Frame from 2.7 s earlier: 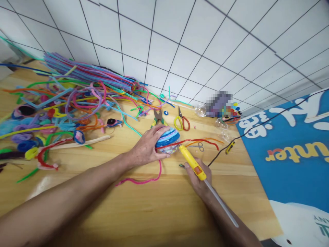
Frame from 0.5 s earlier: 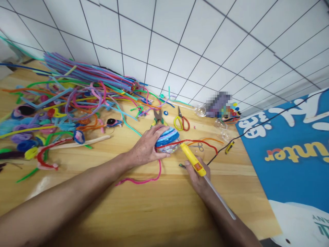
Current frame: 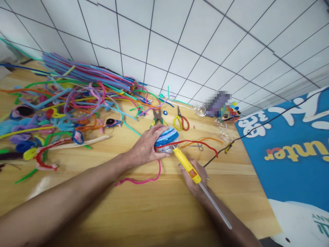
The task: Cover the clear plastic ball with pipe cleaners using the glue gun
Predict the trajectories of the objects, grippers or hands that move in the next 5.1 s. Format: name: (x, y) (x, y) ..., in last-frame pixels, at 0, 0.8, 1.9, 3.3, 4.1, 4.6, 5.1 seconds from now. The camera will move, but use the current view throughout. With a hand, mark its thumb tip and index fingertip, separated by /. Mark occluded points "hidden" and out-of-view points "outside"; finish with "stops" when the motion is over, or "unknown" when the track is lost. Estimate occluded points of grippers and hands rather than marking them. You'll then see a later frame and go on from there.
yellow hot glue gun: (189, 162) (182, 168) (185, 167) (183, 165) (184, 165) (186, 163) (188, 159)

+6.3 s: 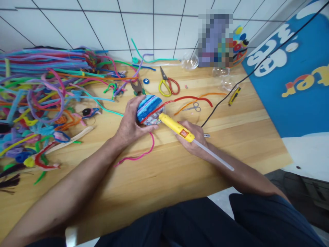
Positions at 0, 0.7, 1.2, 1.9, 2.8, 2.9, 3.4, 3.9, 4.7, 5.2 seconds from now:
yellow hot glue gun: (177, 128) (173, 133) (178, 133) (187, 128) (187, 130) (184, 133) (186, 134) (187, 131) stops
right hand: (176, 130)/(174, 126) (173, 135)/(169, 131) (174, 135)/(174, 133) (178, 131)/(181, 132) (177, 132)/(179, 132) (177, 133)/(178, 132) (178, 135)/(180, 135) (180, 131)/(180, 129) stops

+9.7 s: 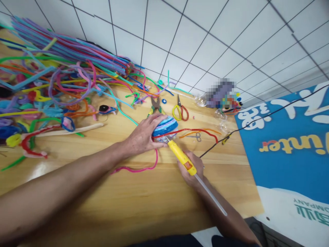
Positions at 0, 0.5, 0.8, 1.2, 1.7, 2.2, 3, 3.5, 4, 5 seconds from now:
yellow hot glue gun: (182, 158) (188, 153) (185, 154) (180, 155) (184, 153) (185, 150) (189, 146) (178, 156) (186, 151) (186, 150)
right hand: (178, 158)/(177, 153) (181, 155)/(181, 150) (179, 156)/(178, 152) (179, 155)/(178, 152) (179, 155)/(179, 152) (181, 153)/(181, 154) (183, 149)/(183, 152) (176, 158)/(175, 156) (181, 154)/(181, 154) (181, 153)/(181, 155)

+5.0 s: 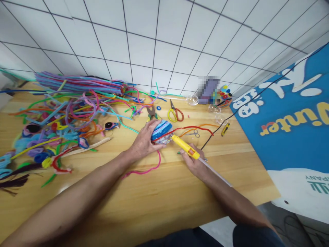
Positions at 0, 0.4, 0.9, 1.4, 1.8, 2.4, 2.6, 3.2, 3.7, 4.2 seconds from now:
yellow hot glue gun: (186, 147) (189, 142) (189, 145) (183, 151) (185, 150) (181, 153) (181, 153) (182, 152) (186, 148) (208, 125)
right hand: (181, 150)/(182, 153) (182, 147)/(182, 149) (181, 149)/(182, 151) (179, 152)/(181, 154) (180, 151)/(181, 154) (177, 156)/(178, 156) (178, 155)/(179, 156) (179, 154)/(180, 154) (181, 151)/(181, 152) (200, 129)/(200, 130)

